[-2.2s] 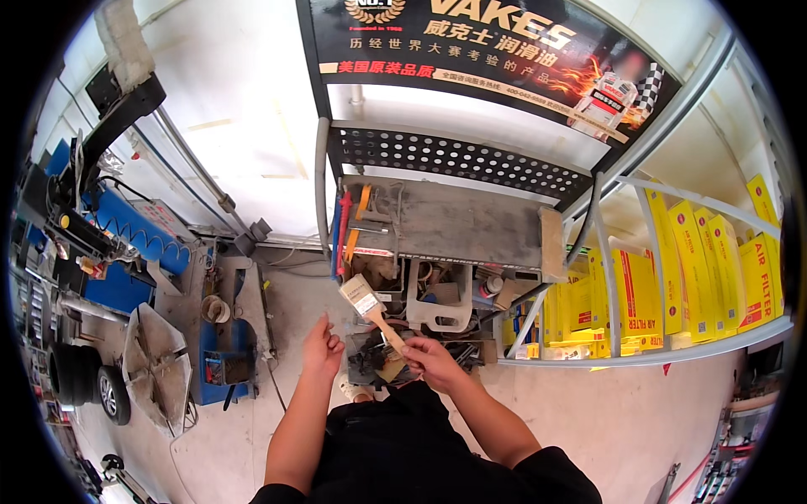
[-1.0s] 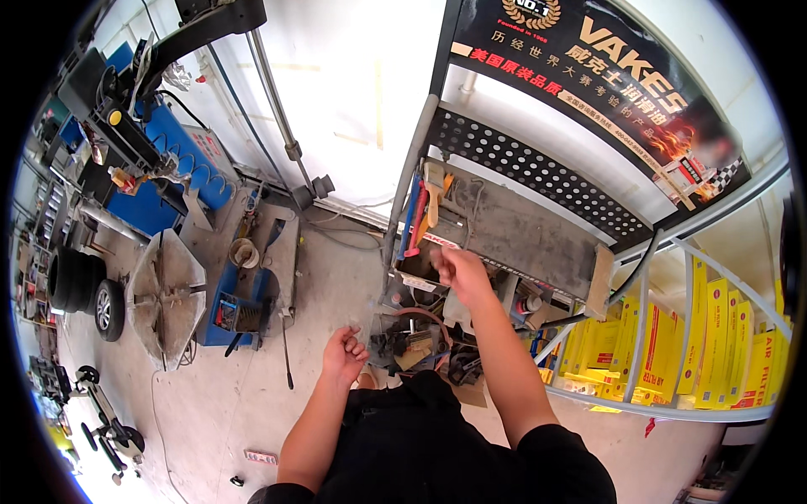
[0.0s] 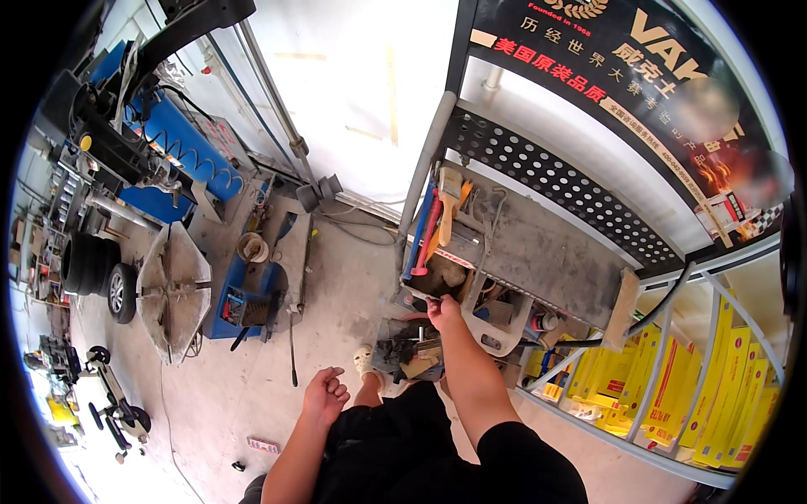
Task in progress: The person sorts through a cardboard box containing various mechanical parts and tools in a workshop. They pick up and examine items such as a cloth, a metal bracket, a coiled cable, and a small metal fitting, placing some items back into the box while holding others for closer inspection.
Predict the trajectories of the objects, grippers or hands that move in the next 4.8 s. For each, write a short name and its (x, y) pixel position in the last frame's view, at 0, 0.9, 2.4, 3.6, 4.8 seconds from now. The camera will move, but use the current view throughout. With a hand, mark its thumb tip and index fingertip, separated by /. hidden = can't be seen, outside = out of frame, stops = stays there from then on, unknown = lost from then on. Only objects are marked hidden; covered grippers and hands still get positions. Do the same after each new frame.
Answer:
open cardboard box: (438, 277) (380, 344) (344, 341) hidden (317, 367)
dirty beige cloth: (441, 273) (373, 330) (373, 322) (406, 285) (280, 319)
left hand: (330, 369)/(339, 374) (367, 374)/(362, 381) (340, 361)/(339, 370) unknown
right hand: (441, 295)/(434, 296) (428, 369)/(427, 373) (393, 320)/(396, 298) (443, 298)/(438, 304) (262, 390)/(242, 361)

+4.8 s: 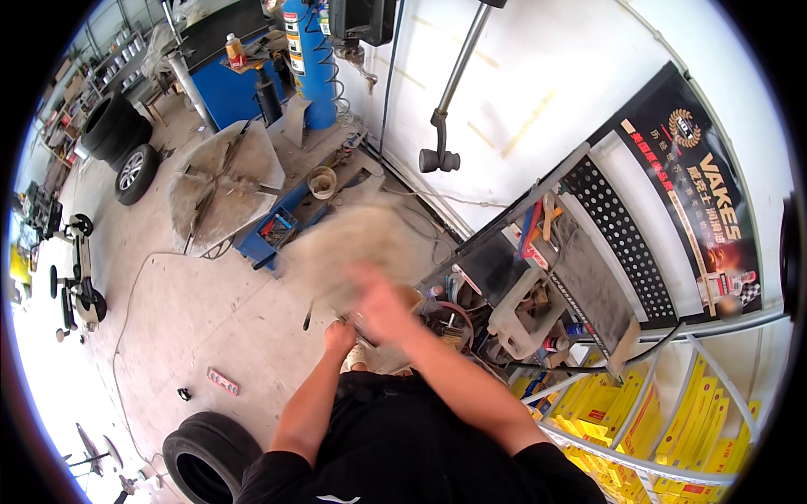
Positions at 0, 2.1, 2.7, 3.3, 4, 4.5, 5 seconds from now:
open cardboard box: (378, 309) (414, 285) (417, 298) (403, 292) (406, 289) (414, 295) (422, 294)
dirty beige cloth: (353, 252) (188, 362) stops
ribbed slab with yellow backing: hidden (505, 288) (444, 313) (432, 318) (478, 326) (508, 303) (527, 308)
left hand: (353, 322)/(346, 329) (386, 315)/(374, 327) (385, 327)/(380, 338) (380, 321)/(371, 334) (381, 321)/(371, 335) (385, 325)/(373, 337) (392, 324)/(379, 337)
right hand: (347, 304)/(340, 266) (492, 298)/(490, 297) (451, 312)/(449, 301) (445, 321)/(438, 314) (476, 329)/(477, 322) (504, 316)/(503, 316) (514, 322)/(518, 316)

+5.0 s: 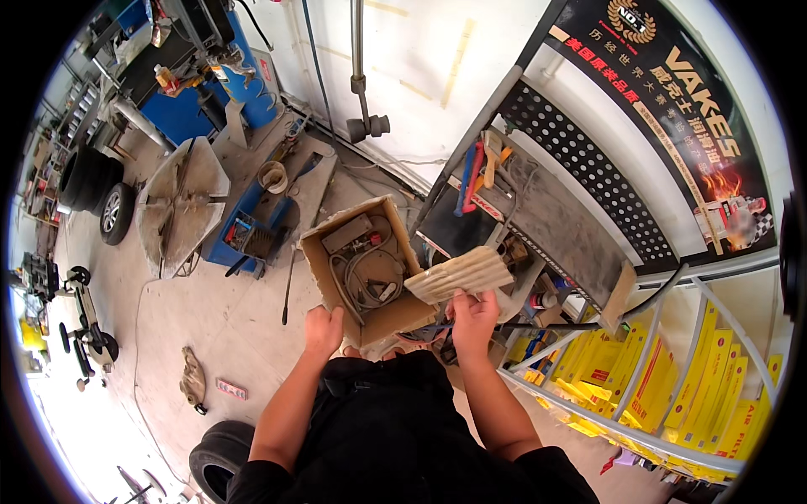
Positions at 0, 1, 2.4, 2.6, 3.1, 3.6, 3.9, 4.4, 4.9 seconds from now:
open cardboard box: (367, 271) (371, 277) (376, 267) (377, 266) (382, 270) (374, 268) (377, 273) (400, 290) (386, 276)
ribbed slab with yellow backing: (459, 275) (405, 280) (361, 264) stops
white power strip with cable: (347, 234) (347, 234) (400, 282) (401, 284) (391, 286) (382, 285) (383, 290) (386, 303) (386, 303)
metal fitting with red cap: (366, 242) (366, 242) (366, 242) (366, 242) (366, 242) (366, 242) (366, 242) (378, 252) (396, 265)
left hand: (339, 308)/(331, 323) (343, 309)/(333, 324) (345, 297)/(337, 308) (343, 294)/(334, 306) (345, 296)/(335, 309) (341, 297)/(330, 309) (342, 300)/(331, 312) (359, 312)/(347, 321) (352, 302)/(340, 314)
right hand: (460, 290)/(465, 282) (416, 304)/(423, 300) (397, 307)/(398, 303) (399, 311)/(400, 307) (395, 320)/(389, 308) (390, 313)/(396, 296) (394, 303)/(397, 294) (395, 254)/(394, 250) (389, 273)/(391, 258)

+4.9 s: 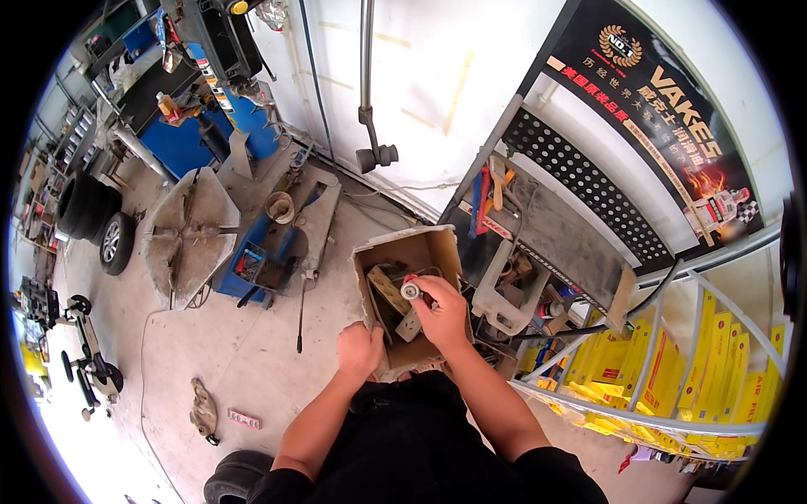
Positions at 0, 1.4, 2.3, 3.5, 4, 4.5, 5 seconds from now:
open cardboard box: (409, 299) (406, 294) (409, 303) (426, 307) (429, 303) (431, 305) (432, 310)
ribbed slab with yellow backing: (387, 290) (387, 290) (387, 290) (438, 297) (429, 286) (435, 303) (435, 303)
metal fitting with red cap: (411, 289) (433, 306) (439, 287) stops
left hand: (378, 326)/(366, 337) (376, 322)/(363, 334) (377, 328)/(364, 340) (394, 329)/(376, 339) (391, 320)/(374, 330) stops
right hand: (415, 296)/(416, 281) (434, 313)/(435, 302) (449, 324)/(447, 319) (439, 323)/(437, 320) (437, 315)/(434, 310) (430, 331)/(421, 326) (417, 340)/(413, 337)

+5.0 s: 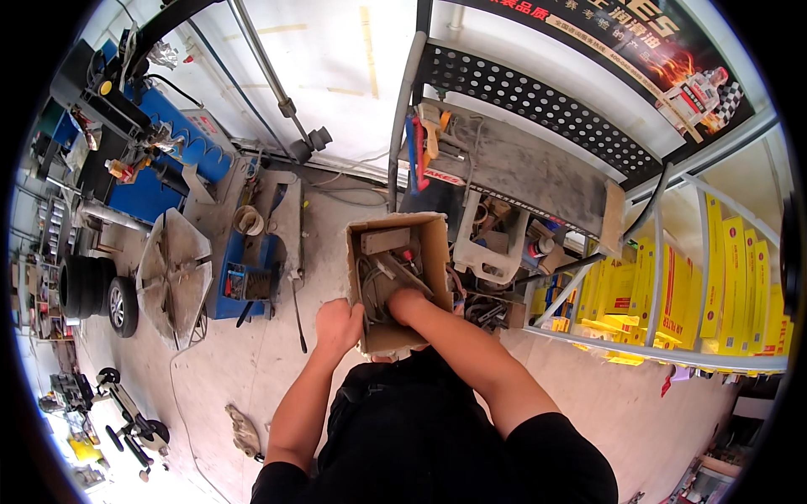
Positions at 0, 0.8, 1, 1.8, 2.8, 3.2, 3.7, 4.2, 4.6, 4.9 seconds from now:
open cardboard box: (398, 282) (390, 279) (391, 280) (390, 278) (396, 284) (399, 279) (388, 274) (357, 274) (348, 278) (349, 281)
small dark metal piece: hidden (431, 274) (442, 278) (434, 301) hidden hidden hidden hidden hidden hidden
left hand: (358, 305)/(347, 318) (351, 301)/(340, 313) (353, 301)/(341, 313) (359, 300)/(345, 311) (364, 305)/(350, 315) (366, 300)/(353, 310) (351, 300)/(338, 312) (327, 308)/(319, 322) (321, 314)/(315, 329) (323, 317)/(317, 332)
right hand: (402, 313)/(399, 311) (432, 284)/(440, 281) (443, 279)/(450, 278) (427, 305)/(431, 302) (434, 320)/(435, 326) (435, 319)/(434, 318) (427, 314)/(428, 307) (406, 311)/(412, 300) (398, 311)/(406, 300) (399, 313)/(411, 301)

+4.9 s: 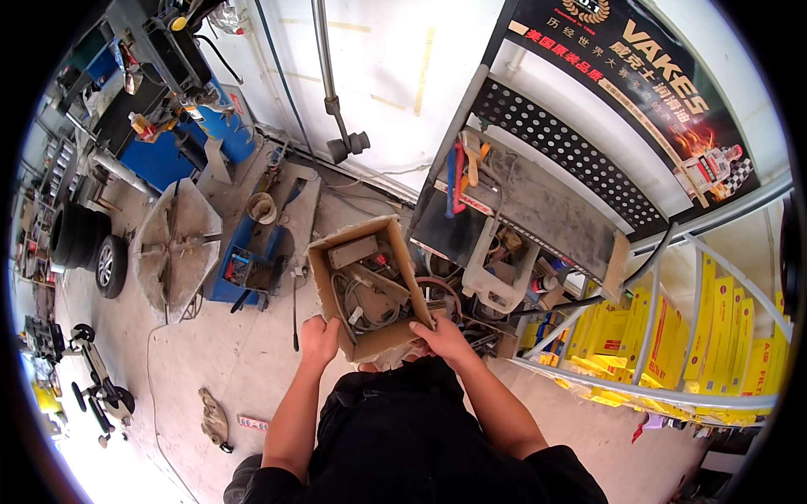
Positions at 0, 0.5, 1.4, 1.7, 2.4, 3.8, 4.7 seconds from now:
open cardboard box: (367, 287) (376, 288) (384, 289) (379, 291) (375, 290) (390, 289) (378, 294)
ribbed slab with yellow backing: (377, 282) (377, 282) (377, 282) (377, 282) (377, 282) (392, 289) (432, 289)
left hand: (335, 318)/(325, 332) (344, 318)/(333, 332) (348, 313)/(337, 323) (344, 315)/(333, 327) (343, 320)/(333, 333) (358, 319)/(347, 331) (350, 321)/(339, 333)
right hand: (413, 325)/(422, 315) (426, 327)/(436, 317) (433, 329)/(442, 318) (435, 323)/(445, 311) (434, 325)/(440, 310) (410, 336)/(414, 320) (449, 329)/(437, 316)

